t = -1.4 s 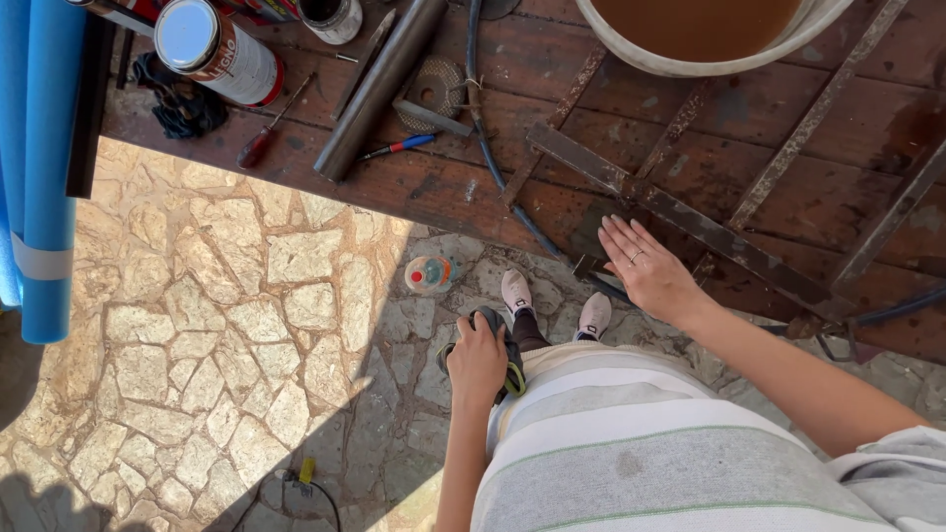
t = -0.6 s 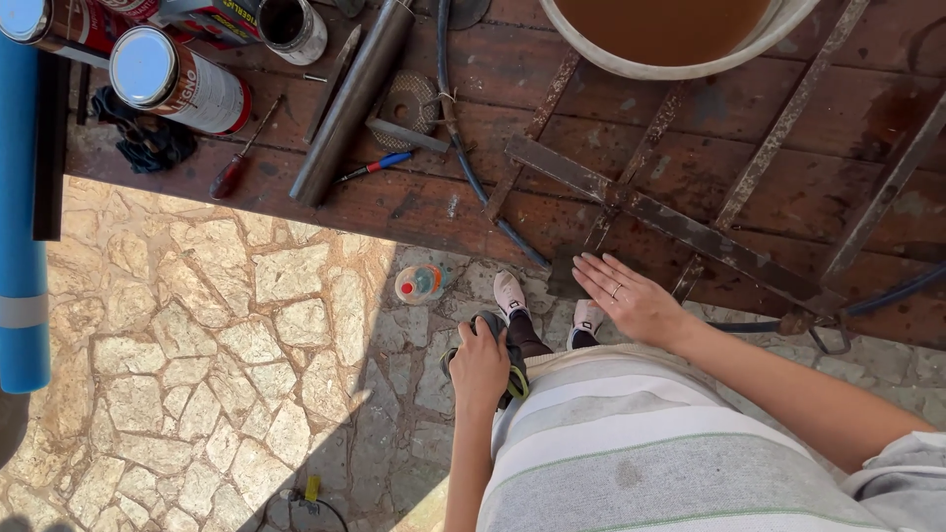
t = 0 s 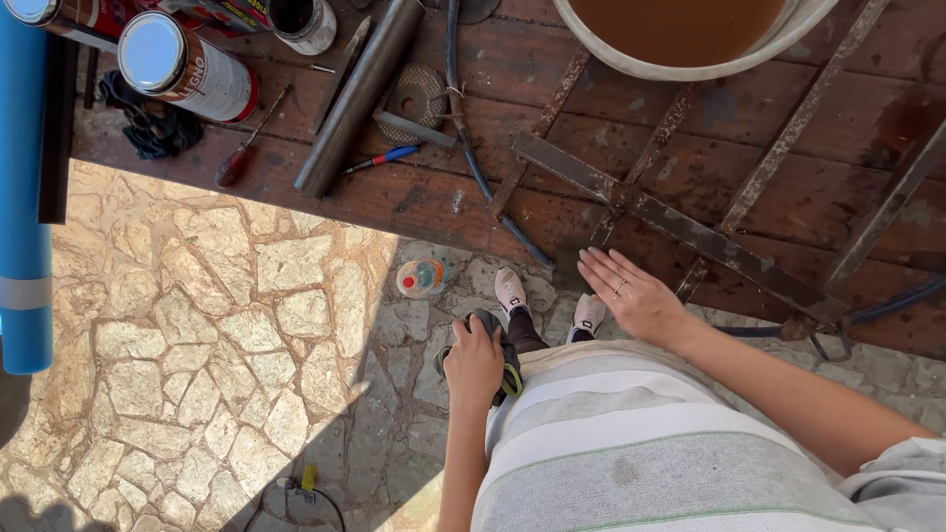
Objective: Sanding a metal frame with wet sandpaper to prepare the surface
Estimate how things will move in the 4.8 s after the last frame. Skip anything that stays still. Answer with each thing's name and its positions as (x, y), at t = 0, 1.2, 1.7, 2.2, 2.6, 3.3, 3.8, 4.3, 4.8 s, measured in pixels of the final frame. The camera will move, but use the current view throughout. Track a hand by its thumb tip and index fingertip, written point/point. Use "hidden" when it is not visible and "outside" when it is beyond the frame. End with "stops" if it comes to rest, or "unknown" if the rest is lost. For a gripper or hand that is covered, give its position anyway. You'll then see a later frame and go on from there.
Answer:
dark sandpaper sheet: (582, 270) (593, 237) (601, 240) (574, 281) (600, 235) (585, 248) (603, 231) (592, 247) (569, 297)
dark grey and green work gloves: (489, 355) (501, 353) (500, 359) (504, 359) (503, 361) (527, 365) (534, 382) (509, 384) (491, 394)
left hand: (497, 328)/(473, 319) (510, 330)/(487, 320) (510, 333)/(486, 323) (511, 334)/(487, 322) (509, 334)/(483, 323) (530, 341)/(509, 342) (535, 355)/(514, 354) (509, 356)/(488, 354) (490, 366)/(467, 356)
right hand: (585, 295)/(574, 264) (593, 277)/(583, 246) (595, 282)/(585, 252) (581, 300)/(569, 270) (591, 278)/(585, 246) (589, 281)/(578, 251) (600, 270)/(589, 238) (597, 282)/(584, 251) (578, 309)/(566, 281)

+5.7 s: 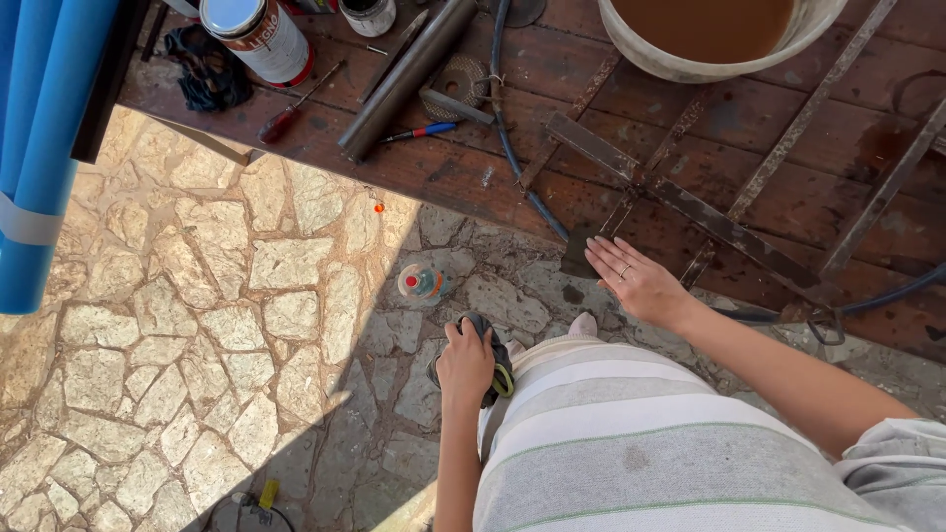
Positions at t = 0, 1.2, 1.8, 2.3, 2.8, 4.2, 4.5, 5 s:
dark sandpaper sheet: (588, 256) (612, 225) (608, 221) (596, 248) (591, 259) (612, 234) (607, 230) (612, 222)
dark grey and green work gloves: (485, 358) (452, 393) (456, 401) (500, 390) (523, 392) (510, 390) (505, 386) (502, 389)
left hand: (487, 331)/(464, 323) (458, 363)/(441, 365) (456, 373)/(435, 364) (500, 361)/(476, 356) (518, 362)/(492, 359) (513, 361)/(487, 355) (507, 359)/(482, 352) (504, 362)/(477, 357)
right hand: (597, 273)/(590, 243) (608, 258)/(597, 225) (602, 252)/(595, 224) (604, 272)/(593, 243) (598, 270)/(592, 238) (601, 268)/(596, 239) (604, 261)/(599, 232) (611, 258)/(598, 229)

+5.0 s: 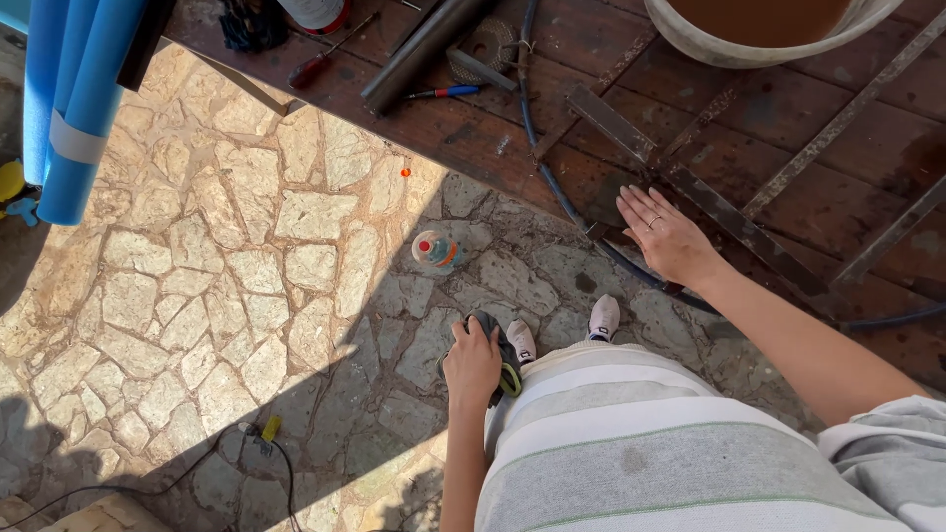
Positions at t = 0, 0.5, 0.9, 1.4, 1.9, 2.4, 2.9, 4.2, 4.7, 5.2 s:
dark sandpaper sheet: (621, 204) (586, 243) (623, 201) (588, 245) (613, 211) (612, 218) (588, 230) (592, 239) (608, 207) (601, 234)
right hand: (615, 240)/(606, 209) (595, 263)/(585, 233) (616, 237)/(606, 207) (597, 261)/(587, 232) (608, 242)/(605, 209) (606, 250)/(599, 218) (593, 249)/(590, 219) (592, 258)/(591, 228) (599, 238)/(601, 206) (601, 259)/(598, 227)

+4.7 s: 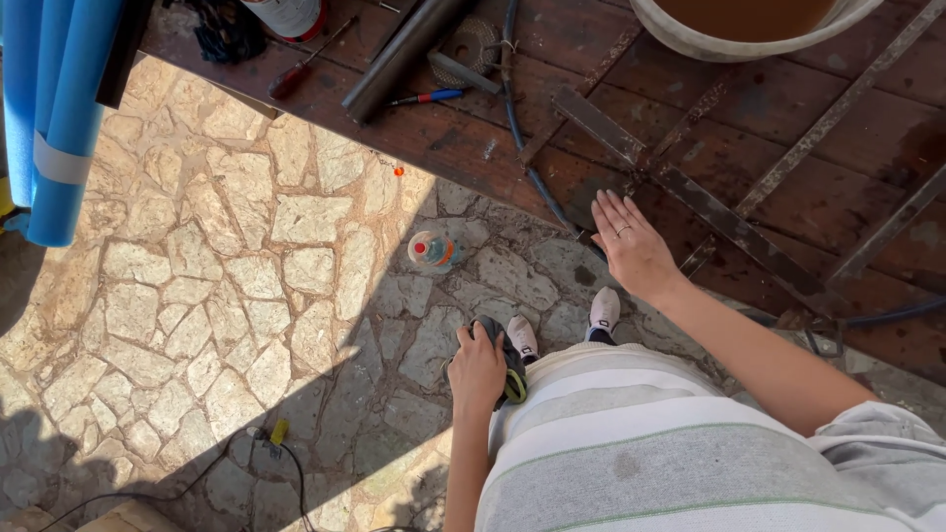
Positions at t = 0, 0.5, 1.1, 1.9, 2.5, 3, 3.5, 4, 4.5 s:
dark sandpaper sheet: (600, 210) (594, 238) (579, 245) (607, 204) (606, 203) (602, 231) (593, 217) (616, 211) (574, 250)
dark grey and green work gloves: (497, 362) (495, 360) (497, 358) (502, 362) (509, 364) (510, 369) (511, 361) (509, 354) (519, 352)
left hand: (498, 336)/(476, 328) (496, 331)/(473, 324) (497, 330)/(474, 323) (504, 334)/(480, 329) (511, 335)/(486, 328) (510, 339)/(486, 332) (512, 333)/(487, 325) (513, 326)/(490, 319) (522, 322)/(497, 315)
right hand: (592, 242)/(592, 209) (594, 263)/(590, 231) (582, 269)/(577, 236) (597, 241)/(596, 208) (598, 242)/(595, 210) (599, 254)/(595, 223) (593, 242)/(590, 211) (605, 247)/(602, 213) (582, 275)/(573, 244)

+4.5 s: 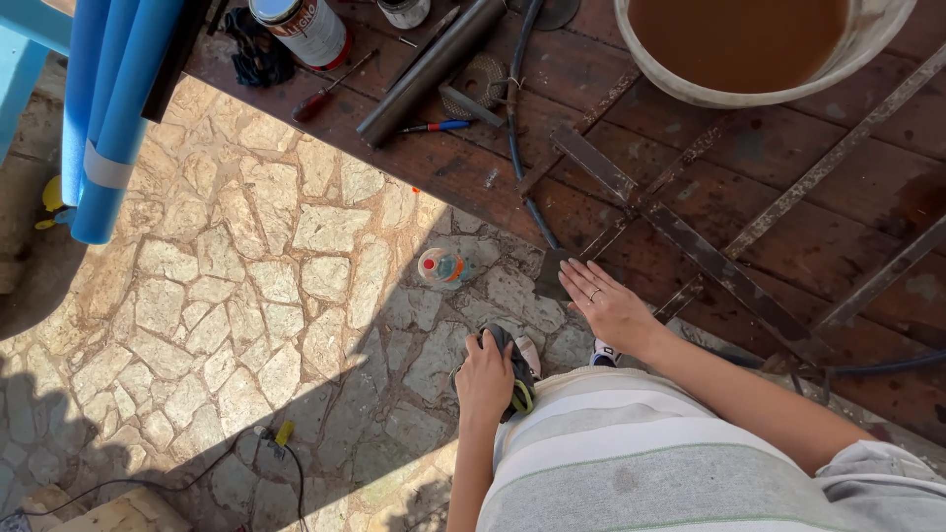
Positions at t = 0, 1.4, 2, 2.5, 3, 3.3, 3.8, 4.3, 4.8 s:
dark sandpaper sheet: (563, 278) (826, 245) (835, 161) (745, 5) (773, 43) (795, 73) (577, 254) (557, 267) (558, 261)
dark grey and green work gloves: (504, 372) (557, 261) (494, 407) (512, 371) (492, 336) (481, 316) (460, 307) (453, 309) (455, 317)
left hand: (509, 344)/(487, 335) (591, 249)/(593, 223) (492, 376)/(464, 373) (516, 352)/(489, 338) (501, 315)/(480, 303) (489, 297)/(471, 284) (472, 290)/(456, 277) (467, 291)/(453, 276) (468, 297)/(452, 282)
right hand: (569, 303)/(561, 272) (864, 265)/(842, 234) (897, 149)/(848, 136) (750, 19)/(758, 15) unknown

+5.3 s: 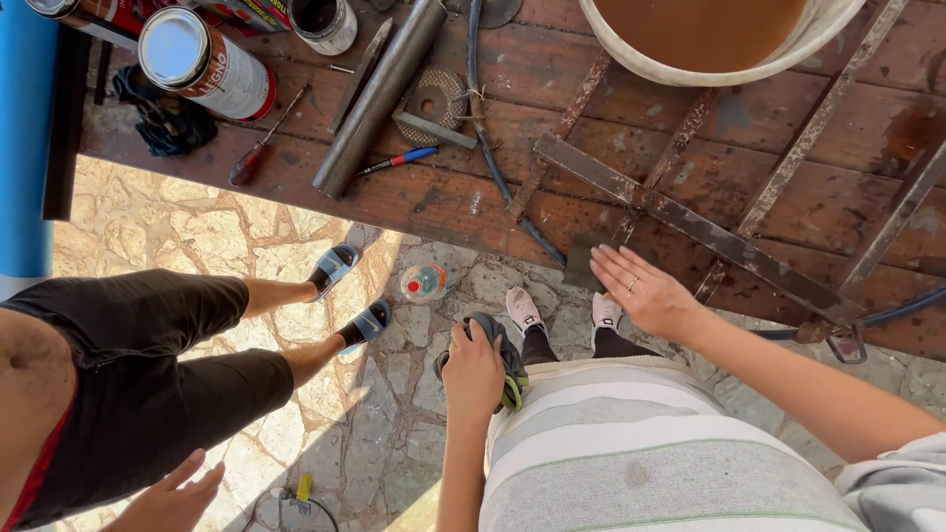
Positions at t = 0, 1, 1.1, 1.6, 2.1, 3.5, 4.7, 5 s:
dark sandpaper sheet: (593, 262) (609, 240) (584, 275) (599, 252) (616, 244) (598, 291) (607, 265) (609, 261)
dark grey and green work gloves: (492, 361) (496, 367) (498, 369) (504, 370) (511, 372) (531, 375) (544, 382) (548, 380)
left hand: (496, 338)/(471, 324) (497, 345)/(471, 332) (499, 345)/(472, 332) (504, 345)/(477, 335) (513, 347)/(485, 337) (526, 350)/(497, 343) (541, 355)/(510, 347) (547, 353)/(515, 344)
right hand: (605, 292)/(593, 261) (614, 283)/(603, 251) (603, 298)/(588, 266) (608, 284)/(598, 254) (619, 282)/(608, 253) (601, 309)/(587, 282) (610, 295)/(600, 267) (610, 291)/(603, 262)

